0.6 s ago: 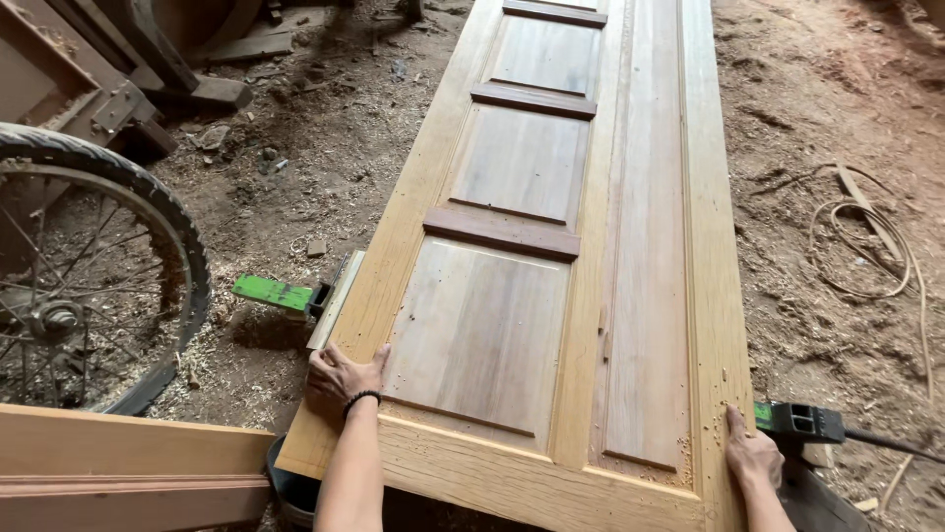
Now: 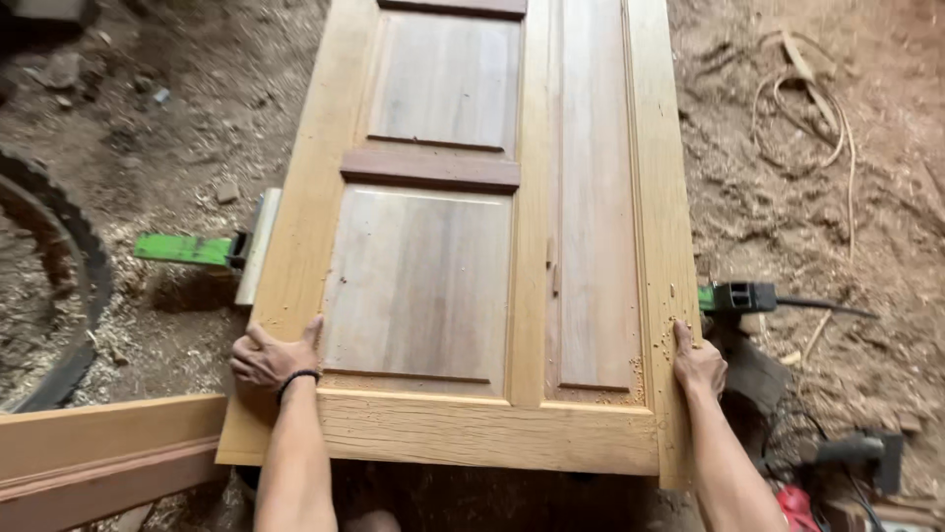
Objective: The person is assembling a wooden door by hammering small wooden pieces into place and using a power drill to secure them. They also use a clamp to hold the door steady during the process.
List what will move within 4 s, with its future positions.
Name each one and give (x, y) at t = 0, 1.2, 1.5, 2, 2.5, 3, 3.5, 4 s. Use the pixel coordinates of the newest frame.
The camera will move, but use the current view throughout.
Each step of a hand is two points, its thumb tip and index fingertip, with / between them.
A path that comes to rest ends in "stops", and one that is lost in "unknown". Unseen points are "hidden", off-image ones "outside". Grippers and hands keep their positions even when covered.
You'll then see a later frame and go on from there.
left hand: (323, 328)/(260, 336) (477, 216)/(457, 185) (476, 225)/(456, 199) (472, 246)/(452, 222) (473, 267)/(452, 243) (479, 278)/(454, 240) (472, 279)/(453, 238) (470, 282)/(451, 238)
right hand: (679, 326)/(689, 349) (511, 238)/(530, 209) (512, 250)/(531, 220) (511, 277)/(525, 247) (514, 309)/(528, 275) (478, 273)/(480, 235) (468, 273)/(480, 233) (465, 274)/(480, 236)

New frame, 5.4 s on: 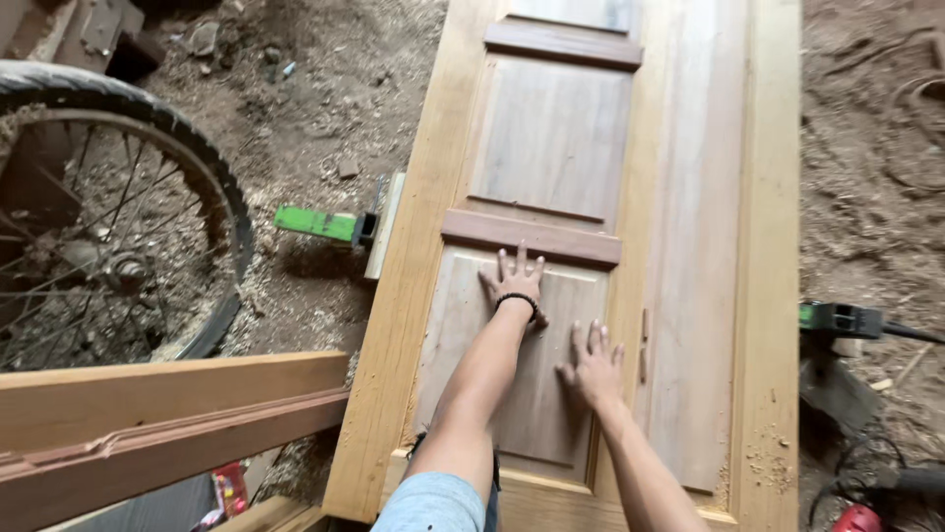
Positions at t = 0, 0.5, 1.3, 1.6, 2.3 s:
left hand: (550, 329)/(546, 266) (551, 330)/(544, 263) (652, 306)/(616, 259) (649, 172)/(604, 131) outside
right hand: (558, 371)/(575, 328) (549, 386)/(570, 317) (682, 352)/(694, 293) (755, 149)/(769, 84) outside

